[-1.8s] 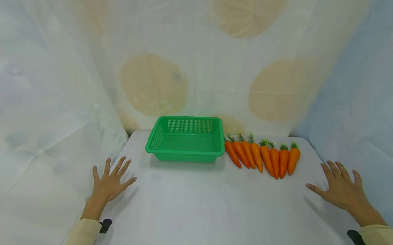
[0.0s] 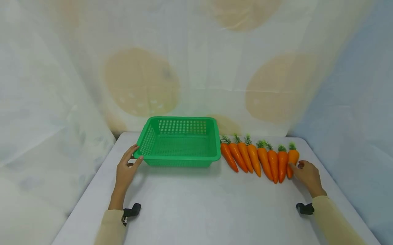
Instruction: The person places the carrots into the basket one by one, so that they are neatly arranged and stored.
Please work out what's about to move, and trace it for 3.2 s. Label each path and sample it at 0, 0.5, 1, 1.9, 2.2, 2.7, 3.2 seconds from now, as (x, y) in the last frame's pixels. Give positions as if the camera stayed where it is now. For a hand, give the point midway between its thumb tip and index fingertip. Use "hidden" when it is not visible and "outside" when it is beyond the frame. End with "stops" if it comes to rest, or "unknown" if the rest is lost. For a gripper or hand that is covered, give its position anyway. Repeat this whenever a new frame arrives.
light orange carrot: (292, 161) (292, 161) (297, 164) (293, 154) (287, 150) (274, 147) (261, 141)
right hand: (297, 164) (295, 163) (300, 165) (298, 155) (291, 151) (279, 147) (264, 141)

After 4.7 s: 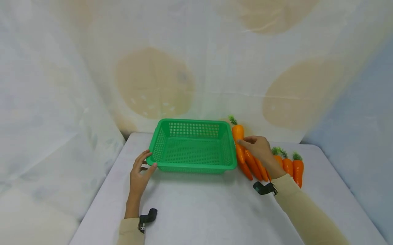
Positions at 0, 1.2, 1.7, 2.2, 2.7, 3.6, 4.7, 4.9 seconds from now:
light orange carrot: hidden (212, 141) (201, 142) (191, 142) (181, 145) (172, 145) (168, 150) (166, 151)

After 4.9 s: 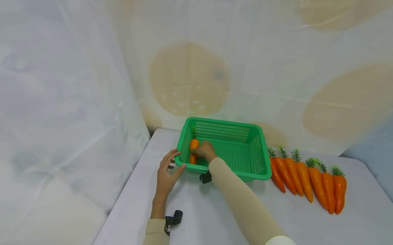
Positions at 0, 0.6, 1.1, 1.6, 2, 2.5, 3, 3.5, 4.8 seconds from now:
right hand: (197, 151) (203, 149) (214, 143) (230, 143) (245, 145) (266, 149) (286, 158) (303, 164) (344, 182)

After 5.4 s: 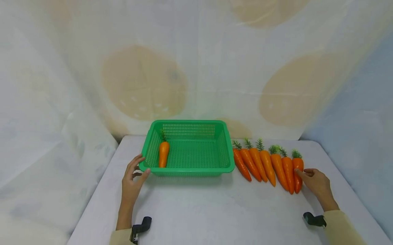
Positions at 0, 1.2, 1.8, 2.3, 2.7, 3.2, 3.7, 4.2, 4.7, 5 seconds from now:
dark orange carrot: (298, 174) (302, 168) (299, 163) (296, 162) (294, 159) (289, 158) (286, 156) (280, 154) (275, 152) (271, 151)
right hand: (303, 171) (307, 167) (303, 162) (302, 160) (299, 157) (293, 155) (291, 154) (286, 151) (280, 150) (277, 149)

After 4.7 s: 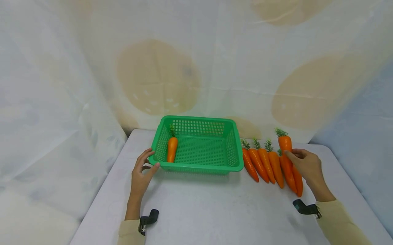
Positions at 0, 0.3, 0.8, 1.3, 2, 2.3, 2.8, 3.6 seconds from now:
dark orange carrot: (287, 154) (284, 153) (278, 152) (274, 151) (269, 150) (266, 148) (261, 146) (253, 145)
right hand: (290, 152) (287, 151) (281, 149) (276, 148) (271, 146) (268, 145) (262, 143) (254, 142)

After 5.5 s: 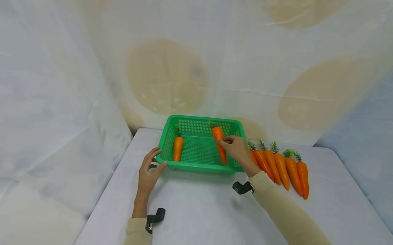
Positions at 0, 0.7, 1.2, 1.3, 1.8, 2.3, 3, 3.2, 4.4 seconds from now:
dark orange carrot: (220, 144) (211, 143) (204, 143) (202, 143) (195, 144) (190, 148) stops
right hand: (221, 141) (212, 140) (205, 141) (204, 142) (196, 143) (193, 148) (191, 150) (193, 148) (235, 146)

